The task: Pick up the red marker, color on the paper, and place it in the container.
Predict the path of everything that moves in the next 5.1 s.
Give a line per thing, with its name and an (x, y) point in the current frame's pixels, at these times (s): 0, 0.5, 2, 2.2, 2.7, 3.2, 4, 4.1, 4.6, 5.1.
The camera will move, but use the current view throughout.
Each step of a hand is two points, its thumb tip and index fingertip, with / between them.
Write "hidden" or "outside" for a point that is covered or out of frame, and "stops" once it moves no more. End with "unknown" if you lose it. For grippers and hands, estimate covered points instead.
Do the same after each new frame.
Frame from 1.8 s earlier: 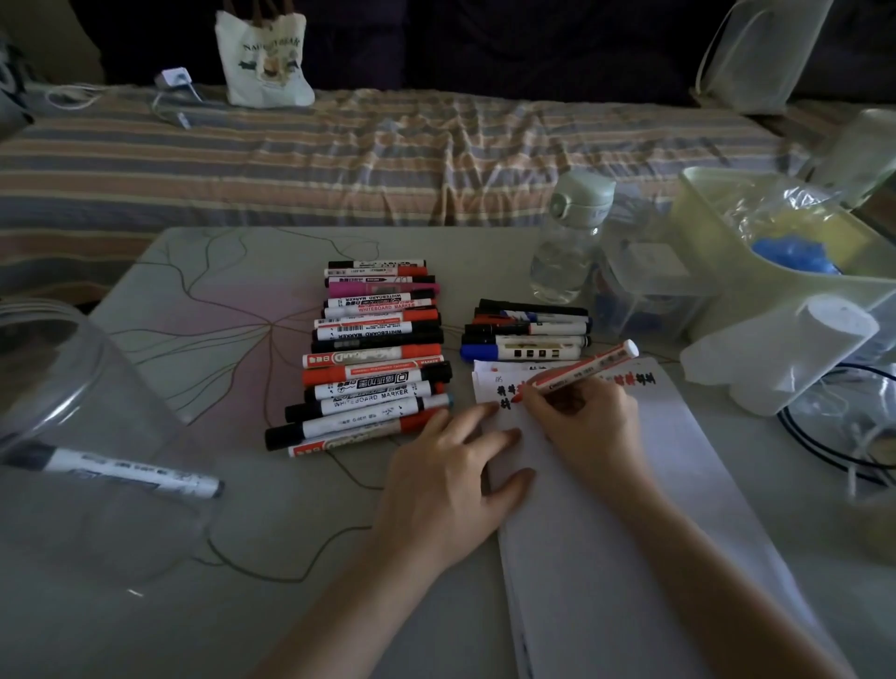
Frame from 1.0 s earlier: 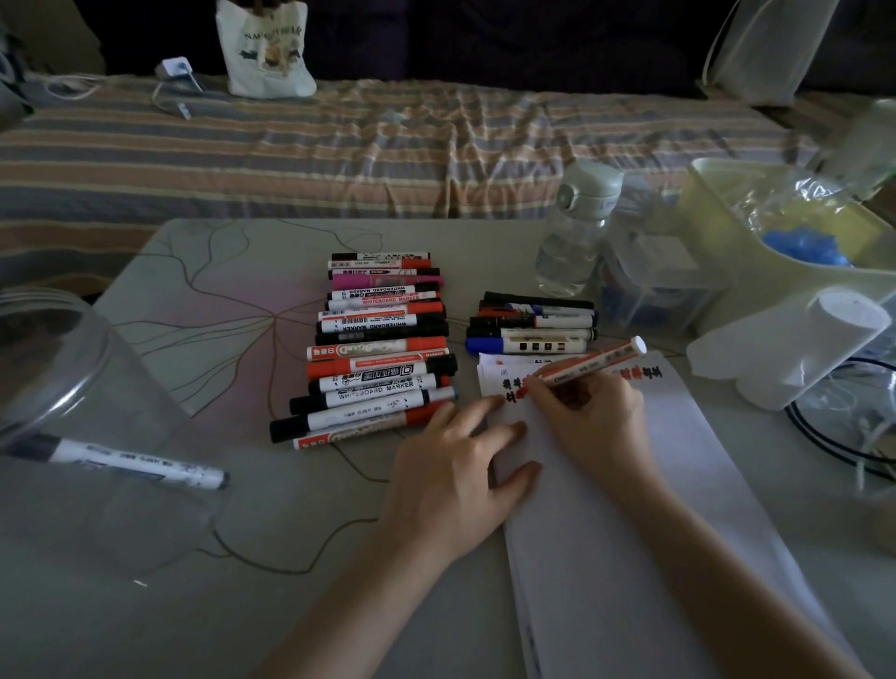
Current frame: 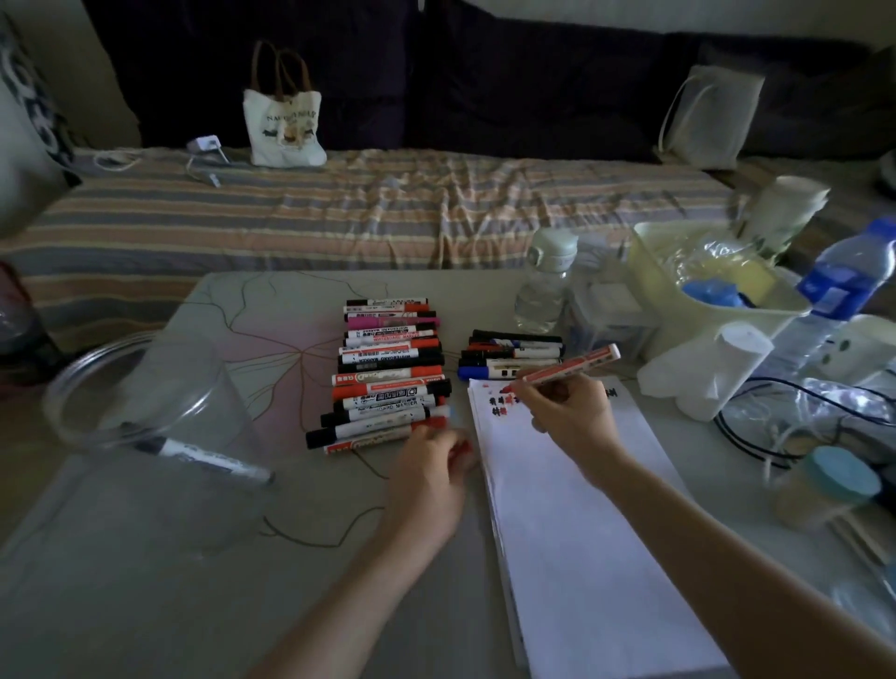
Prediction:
red marker: (563, 368) (588, 471) (269, 426) (159, 368) (173, 433) (221, 460) stops
red marker: (381, 437) (381, 437) (381, 437) (381, 437) (381, 437) (399, 442) (449, 408) (476, 425) (492, 475) (551, 475)
left hand: (467, 451)/(473, 447) (423, 474)/(425, 465) (186, 405)/(130, 368) (18, 348)/outside (126, 375)/(98, 376) (353, 492)/(358, 470) (368, 483)/(367, 471) (390, 476)/(389, 471) (446, 437)/(449, 429) (443, 401)/(440, 396)
right hand: (517, 386)/(519, 394) (533, 459)/(520, 471) (307, 491)/(313, 476) (211, 417)/(215, 407) (373, 458)/(362, 450) (423, 447)/(415, 436) (420, 409)/(424, 421) (457, 431)/(457, 436) (502, 496)/(502, 492) (544, 479)/(541, 486)

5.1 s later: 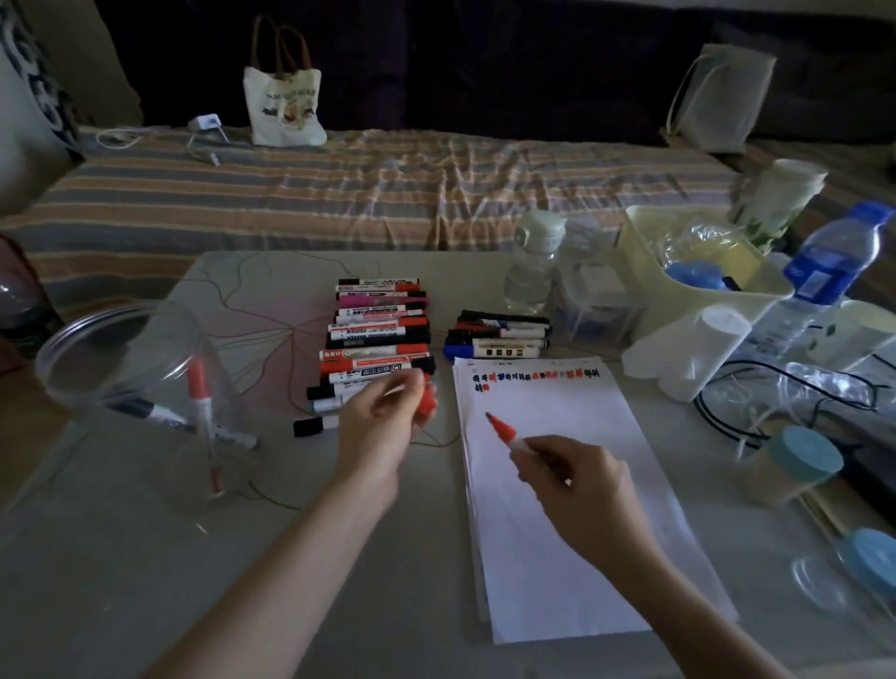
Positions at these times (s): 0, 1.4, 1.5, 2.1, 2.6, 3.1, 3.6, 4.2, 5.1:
red marker: (529, 451) (541, 365) (539, 362) (538, 362) (540, 364) (535, 365) (574, 349) (523, 472) (469, 475)
left hand: (420, 376)/(419, 371) (483, 435)/(477, 409) (485, 435)/(480, 408) (485, 437)/(479, 409) (484, 436)/(478, 409) (487, 437)/(480, 408) (449, 433)/(453, 415) (379, 447)/(381, 444) (401, 451)/(397, 455)
right hand: (513, 450)/(511, 457) (505, 376)/(511, 385) (505, 376)/(510, 386) (504, 376)/(509, 382) (504, 376)/(509, 376) (502, 377)/(506, 379) (534, 348)/(531, 360) (487, 450)/(477, 452) (451, 467)/(444, 462)

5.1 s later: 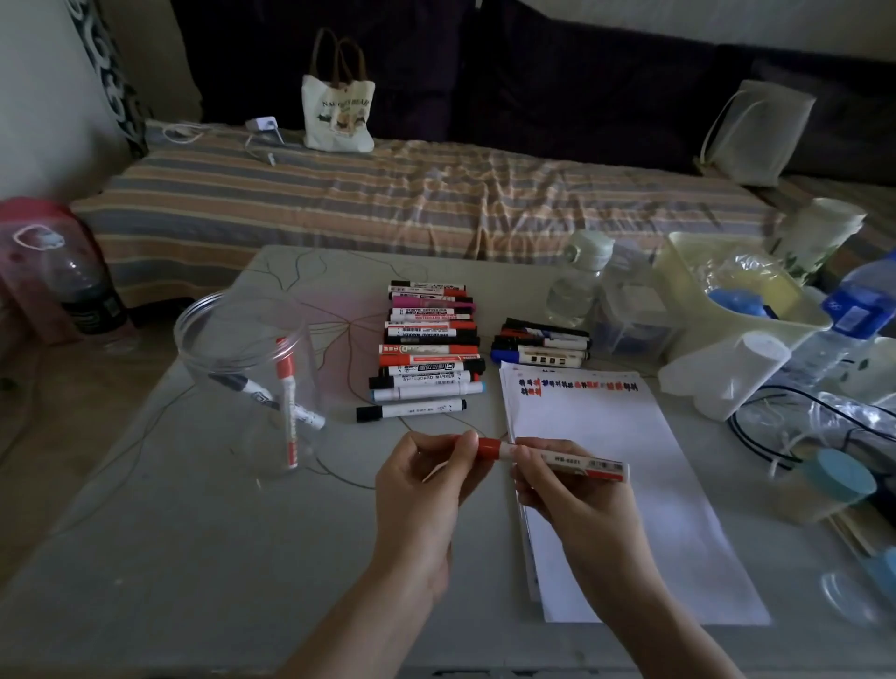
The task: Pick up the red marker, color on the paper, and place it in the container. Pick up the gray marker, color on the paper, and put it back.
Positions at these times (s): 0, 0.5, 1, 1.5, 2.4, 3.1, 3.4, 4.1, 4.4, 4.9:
red marker: (550, 459) (499, 434) (290, 403) (205, 310) (272, 407) stops
gray marker with black cap: (410, 409) (410, 409) (410, 409) (410, 409) (411, 416) (513, 422) (532, 430) (648, 392) (615, 359) (599, 377)
left hand: (474, 438)/(468, 442) (438, 416)/(427, 408) (256, 379)/(201, 362) (201, 269)/(158, 243) (393, 445)/(388, 416) (493, 391)/(505, 386) (494, 378)/(506, 380) (529, 424)/(523, 399) (538, 437)/(527, 410) (539, 436)/(527, 410)
right hand: (525, 453)/(513, 450) (537, 430)/(499, 431) (355, 432)/(343, 415) (383, 377)/(380, 373) (410, 417)/(414, 399) (523, 420)/(509, 453) (541, 433)/(545, 454) (608, 384)/(597, 393) (576, 359)/(568, 377) (556, 379)/(562, 398)

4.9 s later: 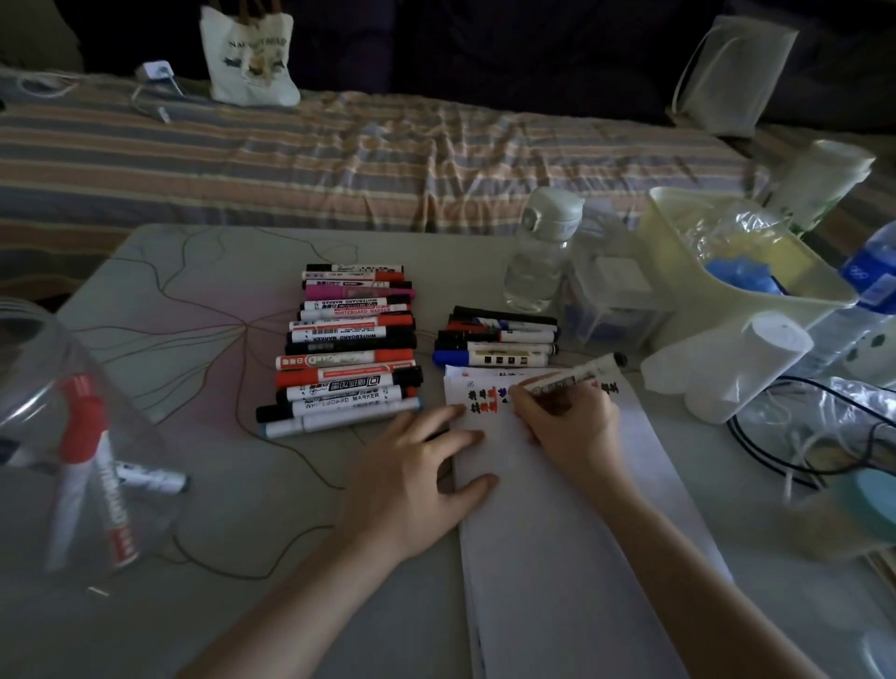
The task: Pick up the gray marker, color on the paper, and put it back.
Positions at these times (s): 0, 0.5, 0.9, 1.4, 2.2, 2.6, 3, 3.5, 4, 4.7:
gray marker with black cap: (571, 377) (567, 375) (564, 375) (565, 380) (627, 469) (594, 491) (560, 486) (556, 490) (544, 483) (506, 341)
left hand: (494, 474)/(480, 432) (495, 476)/(483, 430) (493, 476)/(482, 433) (494, 471)/(478, 426) (395, 453)/(408, 428) (397, 464)/(397, 467) (419, 471)/(415, 465) (441, 476)/(442, 466) (434, 465)/(432, 451) (310, 465)/(334, 422)
right hand: (516, 387)/(524, 412) (517, 385)/(525, 406) (515, 389)/(521, 399) (516, 389)/(521, 406) (564, 441)/(536, 451) (539, 460)/(514, 471) (514, 471)/(504, 478) (508, 489)/(497, 487) (530, 460)/(502, 485) (520, 337)/(523, 325)

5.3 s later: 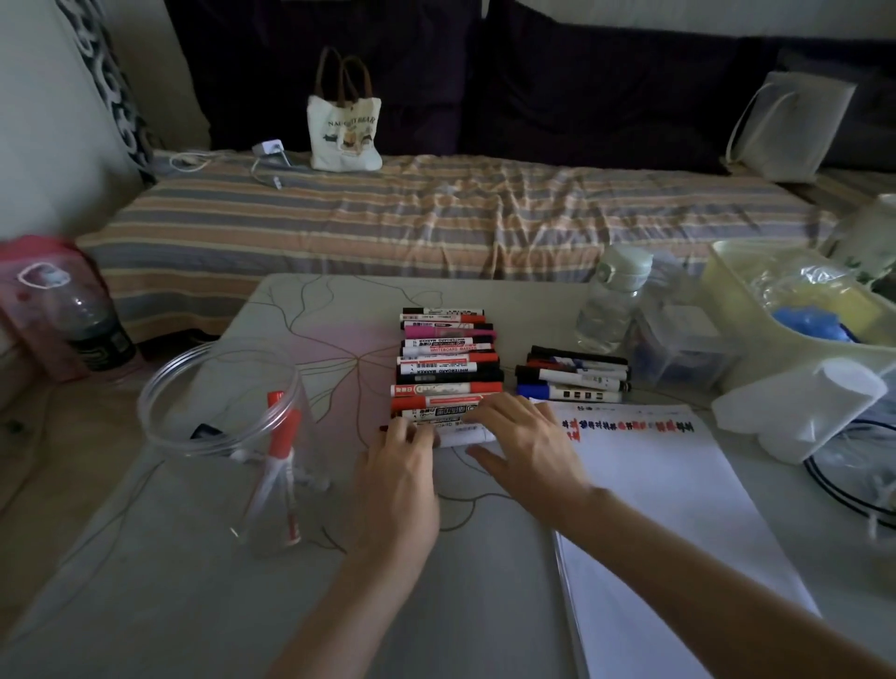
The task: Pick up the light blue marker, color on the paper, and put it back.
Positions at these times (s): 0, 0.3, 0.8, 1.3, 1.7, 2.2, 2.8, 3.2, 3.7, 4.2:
light blue marker: (451, 437) (443, 449) (451, 456) (556, 511) (579, 513) (613, 513) (624, 530) (655, 548) (804, 544) (683, 509)
left hand: (428, 463)/(435, 426) (408, 469)/(419, 429) (450, 453)/(436, 425) (523, 471)/(541, 474) (538, 474)/(555, 478) (572, 465)/(594, 468) (576, 468)/(598, 468) (633, 512)/(614, 525) (536, 521)/(510, 542) (571, 495)/(551, 483)
right hand: (472, 463)/(469, 424) (464, 482)/(464, 443) (468, 456)/(479, 441) (558, 519)/(566, 558) (581, 511)/(586, 520) (608, 510)/(596, 549) (607, 524)/(607, 531) (640, 542)/(645, 571) (756, 540)/(728, 521) (686, 507)/(664, 456)

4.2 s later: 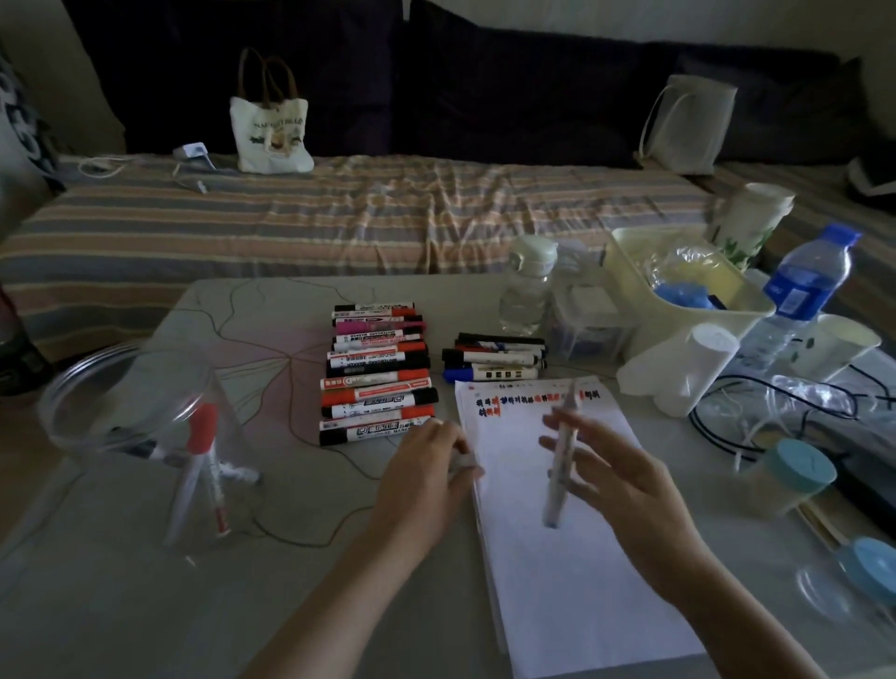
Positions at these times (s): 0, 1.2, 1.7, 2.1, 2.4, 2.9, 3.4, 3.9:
light blue marker: (563, 456) (562, 380) (562, 381) (563, 382) (564, 378) (610, 401) (577, 443) (550, 453)
left hand: (486, 461)/(468, 453) (484, 451)/(486, 425) (494, 452)/(487, 428) (492, 454)/(486, 427) (490, 449)/(490, 414) (488, 469)/(485, 461) (484, 476)/(484, 471) (475, 474)/(490, 482)
right hand: (575, 458)/(553, 415) (518, 394)/(521, 406) (517, 396)/(521, 403) (519, 396)/(521, 406) (518, 395)/(523, 402) (554, 405)/(542, 419) (524, 446)/(511, 458) (496, 475)/(480, 477)

